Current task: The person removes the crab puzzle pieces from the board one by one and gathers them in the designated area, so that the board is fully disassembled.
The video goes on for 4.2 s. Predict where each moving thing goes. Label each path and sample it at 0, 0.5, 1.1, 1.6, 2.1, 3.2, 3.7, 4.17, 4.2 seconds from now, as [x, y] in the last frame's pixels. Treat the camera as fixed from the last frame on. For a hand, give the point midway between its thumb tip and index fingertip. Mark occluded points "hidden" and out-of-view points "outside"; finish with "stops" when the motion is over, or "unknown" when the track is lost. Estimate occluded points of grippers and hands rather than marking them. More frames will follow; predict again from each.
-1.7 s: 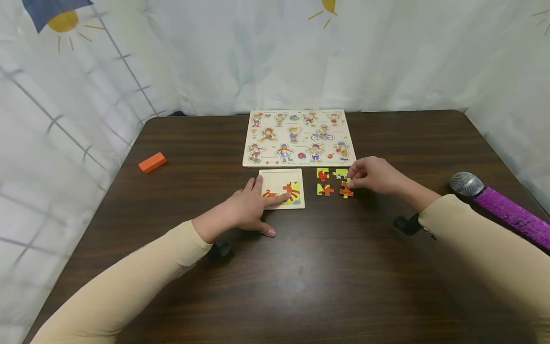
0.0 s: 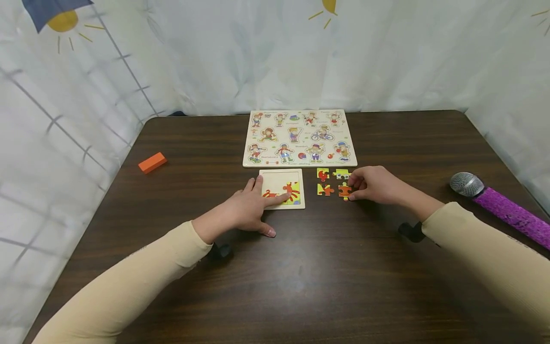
green and orange jigsaw edge piece: [293, 187] [293, 187] [293, 187] [293, 187] [293, 188] [292, 187] [319, 181] [353, 177] [353, 177]
right hand: [343, 194] [343, 194] [334, 186] [288, 188] [282, 192] [284, 186] [312, 180] [346, 180] [347, 180]

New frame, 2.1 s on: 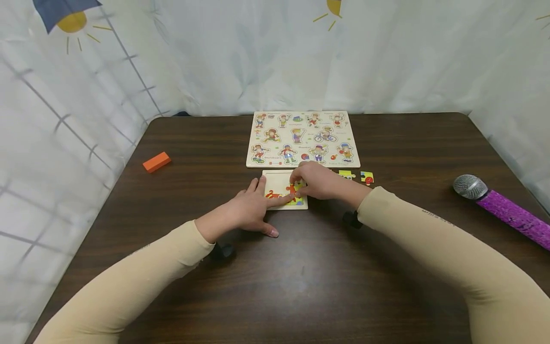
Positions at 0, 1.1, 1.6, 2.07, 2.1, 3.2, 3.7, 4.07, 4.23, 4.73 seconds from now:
green and orange jigsaw edge piece: [297, 188] [295, 187] [322, 181] [356, 178] [357, 178] [370, 194] stops
right hand: [286, 192] [287, 186] [315, 181] [349, 181] [350, 181] [364, 197] stops

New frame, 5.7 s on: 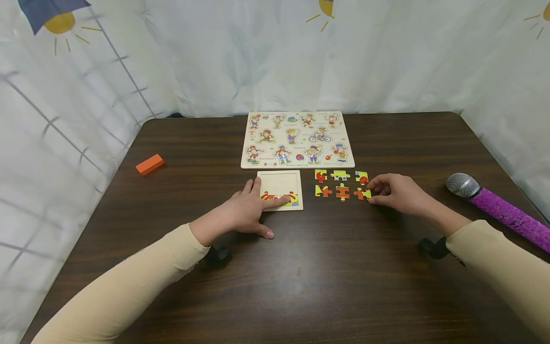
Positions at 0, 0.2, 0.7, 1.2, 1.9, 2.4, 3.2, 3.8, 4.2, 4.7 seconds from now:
right hand: [362, 197] [362, 197] [362, 194] [312, 193] [289, 195] [289, 194] [262, 195] stops

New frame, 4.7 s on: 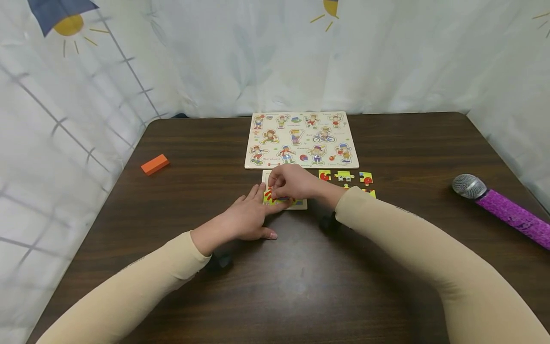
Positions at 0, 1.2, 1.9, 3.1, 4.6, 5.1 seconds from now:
green jigsaw corner piece with crab legs: [271, 197] [328, 208] stops
right hand: [263, 193] [322, 206] [322, 209] [307, 203] [279, 196] [278, 199]

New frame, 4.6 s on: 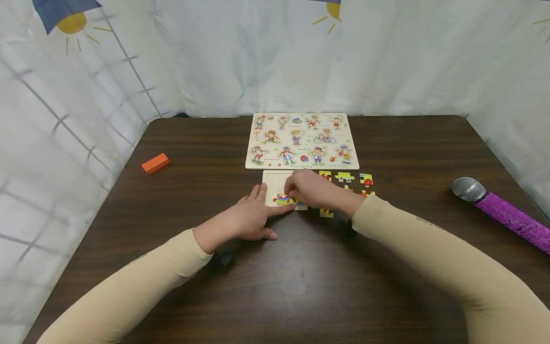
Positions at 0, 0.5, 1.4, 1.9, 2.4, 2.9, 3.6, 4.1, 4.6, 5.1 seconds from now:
jigsaw edge piece with rainbow stripes: [283, 200] [283, 200] [282, 199] [298, 193] [344, 203] [349, 210] [348, 211] stops
right hand: [280, 197] [278, 199] [275, 198] [295, 191] [338, 204] [344, 213] [346, 215] [346, 217] [346, 217] [342, 210]

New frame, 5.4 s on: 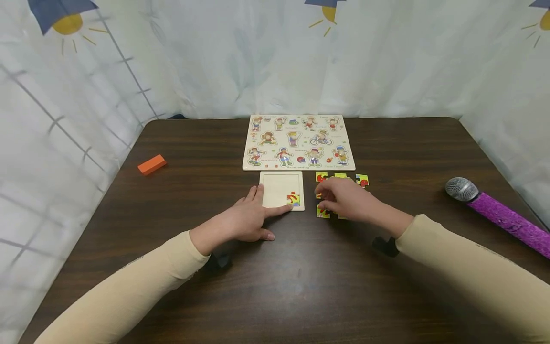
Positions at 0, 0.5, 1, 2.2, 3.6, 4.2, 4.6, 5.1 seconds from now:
green jigsaw corner piece with crab legs and blue patch: [294, 200] [294, 199] [294, 200] [298, 199] [368, 213] stops
right hand: [311, 203] [284, 202] [285, 201] [288, 198] [361, 212] [358, 212] [363, 216] [364, 219]

